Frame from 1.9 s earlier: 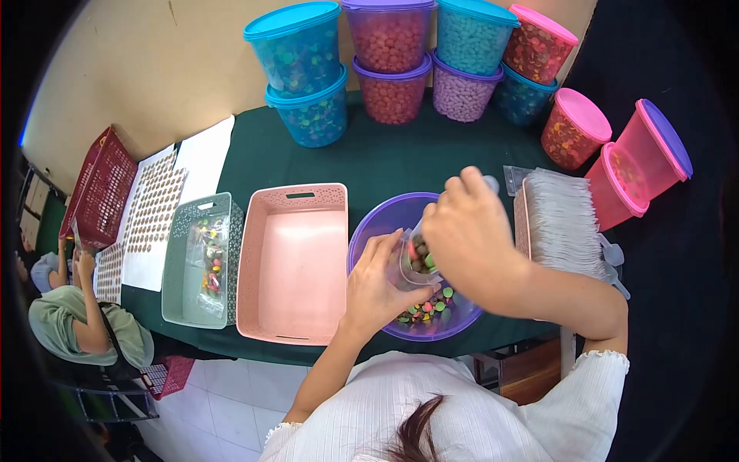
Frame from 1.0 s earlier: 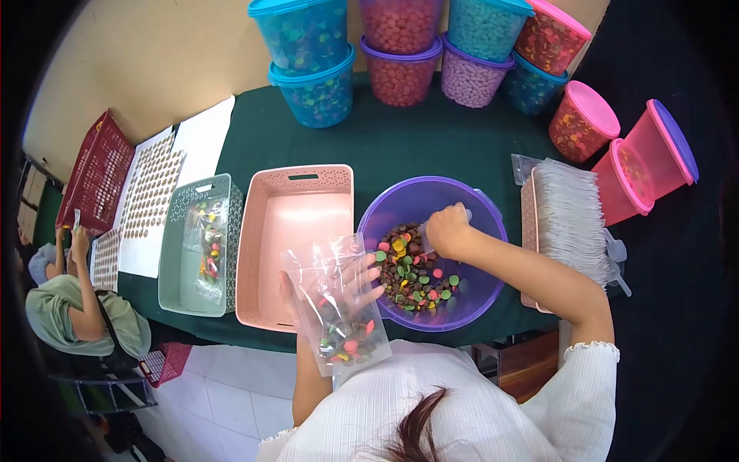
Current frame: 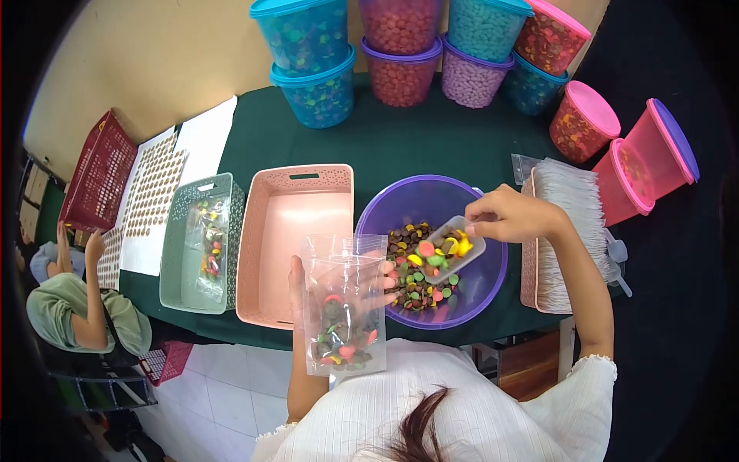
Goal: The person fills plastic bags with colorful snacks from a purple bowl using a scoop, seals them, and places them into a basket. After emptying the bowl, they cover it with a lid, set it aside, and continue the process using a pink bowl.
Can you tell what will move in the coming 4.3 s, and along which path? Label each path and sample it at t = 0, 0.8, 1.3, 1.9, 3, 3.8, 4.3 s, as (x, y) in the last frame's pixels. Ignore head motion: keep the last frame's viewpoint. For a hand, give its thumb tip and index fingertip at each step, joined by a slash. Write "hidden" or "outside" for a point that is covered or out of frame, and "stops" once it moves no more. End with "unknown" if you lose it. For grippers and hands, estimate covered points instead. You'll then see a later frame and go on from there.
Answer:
translucent plastic scoop: (450, 246) (454, 202) (463, 210) (469, 191) hidden (425, 255) (425, 255)
clear plastic zip bag: (345, 305) (412, 299) (425, 300) (431, 298) (413, 282) (425, 303) (422, 310)
left hand: (284, 258)/(369, 250) (385, 229)/(459, 246) (395, 236)/(460, 247) (398, 238)/(453, 247) (382, 258)/(401, 239) (415, 275)/(419, 271) (427, 294)/(429, 283)
right hand: (472, 228)/(481, 228) (470, 198)/(468, 185) (483, 191)/(477, 180) (488, 176)/(487, 164) (443, 256)/(419, 228) (443, 274)/(436, 268) (435, 284)/(438, 272)

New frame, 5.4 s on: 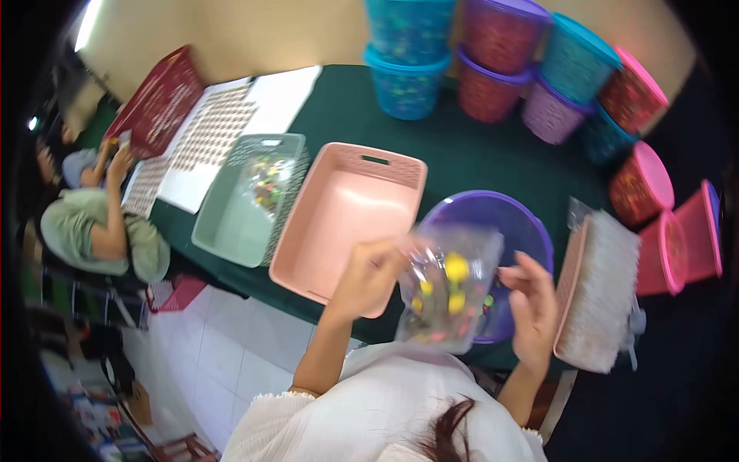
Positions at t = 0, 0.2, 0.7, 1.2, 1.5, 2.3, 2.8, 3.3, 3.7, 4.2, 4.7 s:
clear plastic zip bag: (447, 289) (252, 172) (264, 215) stops
clear plastic zip bag: hidden hidden hidden hidden (622, 301) (493, 219) (480, 254) (482, 275) (479, 273) (476, 272) (466, 278)
left hand: (408, 247)/(424, 251) (218, 217)/(229, 198) (231, 217)/(258, 212) (409, 275)/(402, 242) (402, 272)/(398, 239) (461, 294)/(453, 295) (472, 334)/(459, 317) (419, 250)/(401, 234) (408, 240)/(394, 241) (408, 234)/(400, 230) (396, 252)/(386, 258)
right hand: (519, 287)/(515, 263) (554, 301)/(553, 278) (623, 295)/(622, 288) (605, 312)/(603, 307) (629, 300)/(630, 297) (511, 319)/(551, 282) (518, 295)/(522, 281) (520, 308)/(530, 291) (521, 306)/(524, 294) (517, 306)/(519, 294) (526, 292)/(535, 269)

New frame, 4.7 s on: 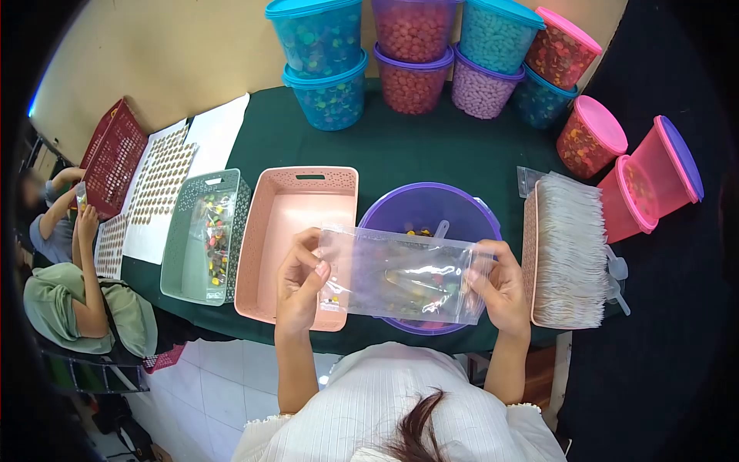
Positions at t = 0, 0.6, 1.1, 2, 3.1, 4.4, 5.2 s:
translucent plastic scoop: (440, 234) (440, 234) (440, 234) (407, 272) (408, 284) (414, 241) (404, 233)
clear plastic zip bag: (401, 275) (394, 276) (408, 274) (363, 315) (354, 322) (409, 254) (301, 298)
left hand: (326, 265)/(319, 272) (330, 291)/(315, 298) (330, 281)/(324, 275) (380, 350)/(368, 271) (369, 376)/(354, 273) (437, 281)/(406, 224) (242, 324)/(313, 235)
right hand: (470, 275)/(473, 249) (459, 283)/(454, 257) (462, 292)/(455, 263) (416, 263)/(405, 248) (427, 278)/(429, 276) (453, 254)/(458, 237) (424, 234)/(423, 222)

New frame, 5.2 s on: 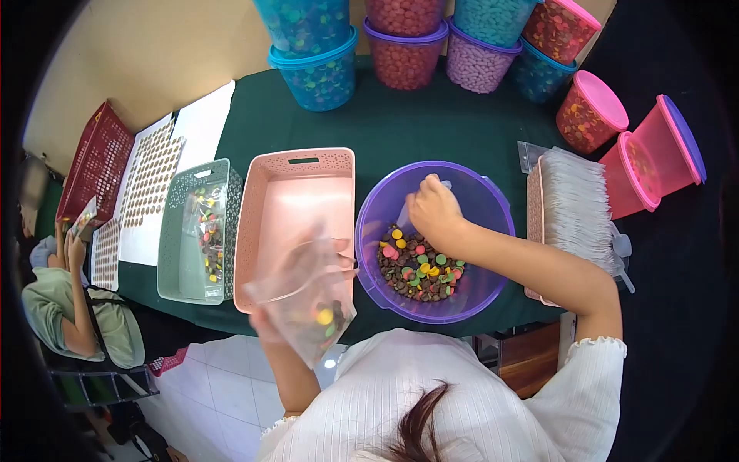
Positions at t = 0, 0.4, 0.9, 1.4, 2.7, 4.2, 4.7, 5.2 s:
translucent plastic scoop: (408, 215) (397, 255) (428, 267) (493, 184) hidden (467, 238) (436, 193) (449, 247)
clear plastic zip bag: (305, 300) (335, 304) (337, 307) (358, 262) (391, 218) (389, 218) (421, 231) (378, 230)
left hand: (242, 339)/(313, 226) (291, 303)/(351, 247) (299, 316)/(356, 253) (422, 319)/(306, 200) (416, 247)/(364, 183) (417, 247)/(366, 184) (448, 255)/(400, 187) (293, 217)/(350, 158)
right hand: (429, 215)/(427, 202) (415, 247)/(410, 249) (447, 250)/(443, 250) (524, 163)/(517, 174) (393, 233)/(390, 229) (481, 218)/(472, 226) (468, 174)/(476, 164) (469, 242)/(467, 230)

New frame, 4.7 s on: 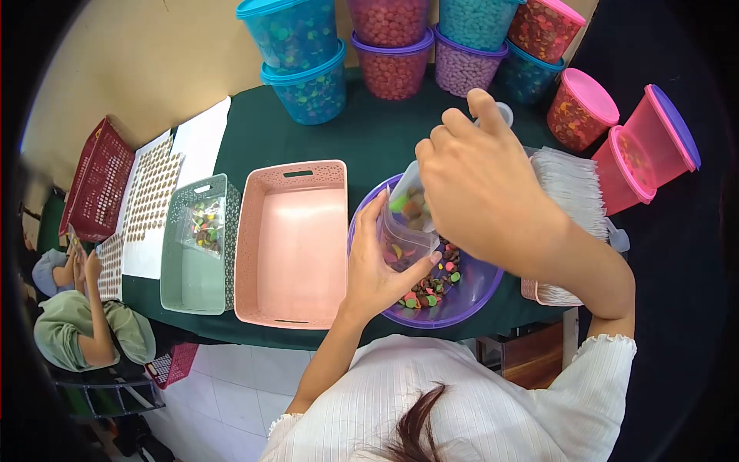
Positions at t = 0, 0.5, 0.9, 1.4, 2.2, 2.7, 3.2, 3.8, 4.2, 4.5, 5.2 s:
translucent plastic scoop: (416, 199) (440, 251) (436, 252) stops
clear plastic zip bag: (406, 237) (362, 237) (391, 280) (397, 297) (415, 312) (406, 306) (392, 315) (194, 240) (202, 250) stops
left hand: (433, 258)/(384, 195) (280, 226)/(334, 170) (352, 245)/(377, 231) (375, 258)/(386, 253) (411, 289)/(416, 281) (393, 266)/(398, 255) (361, 278)/(368, 276) (186, 273)/(188, 261) (189, 259)/(201, 237) (386, 317)/(388, 293) (368, 279)/(378, 259)
right hand: (443, 179)/(451, 169) (458, 245)/(456, 234) (442, 204)/(414, 229) (432, 259)/(415, 249) (431, 283)/(430, 274) (427, 279)/(427, 269) (430, 285)/(419, 280) (533, 244)/(528, 226) (600, 230)/(601, 225) (580, 247)/(576, 239) (627, 223)/(623, 225)

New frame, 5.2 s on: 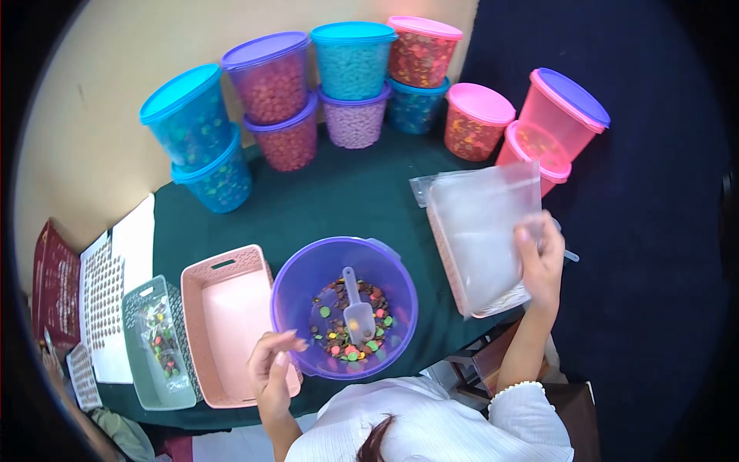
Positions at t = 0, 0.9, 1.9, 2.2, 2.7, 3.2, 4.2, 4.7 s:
translucent plastic scoop: (358, 314) (358, 314) (358, 314) (358, 314) (358, 314) (358, 314) (355, 323) (307, 327)
clear plastic zip bag: (487, 237) (340, 324) (334, 325) (334, 329) (329, 321) (324, 339) (297, 396) (302, 391)
left hand: (284, 353)/(289, 334) (337, 367)/(321, 373) (275, 335)/(259, 329) (265, 333)/(260, 334) (267, 313)/(263, 313) (251, 345)/(260, 349) (318, 428)/(289, 360) (322, 425)/(300, 358)
right hand: (517, 229)/(515, 231) (327, 365)/(331, 339) (389, 334)/(381, 319) (384, 333)/(375, 317) (372, 340)/(362, 321) (390, 318)/(378, 301) (359, 305)/(350, 299) (311, 319)/(312, 314)

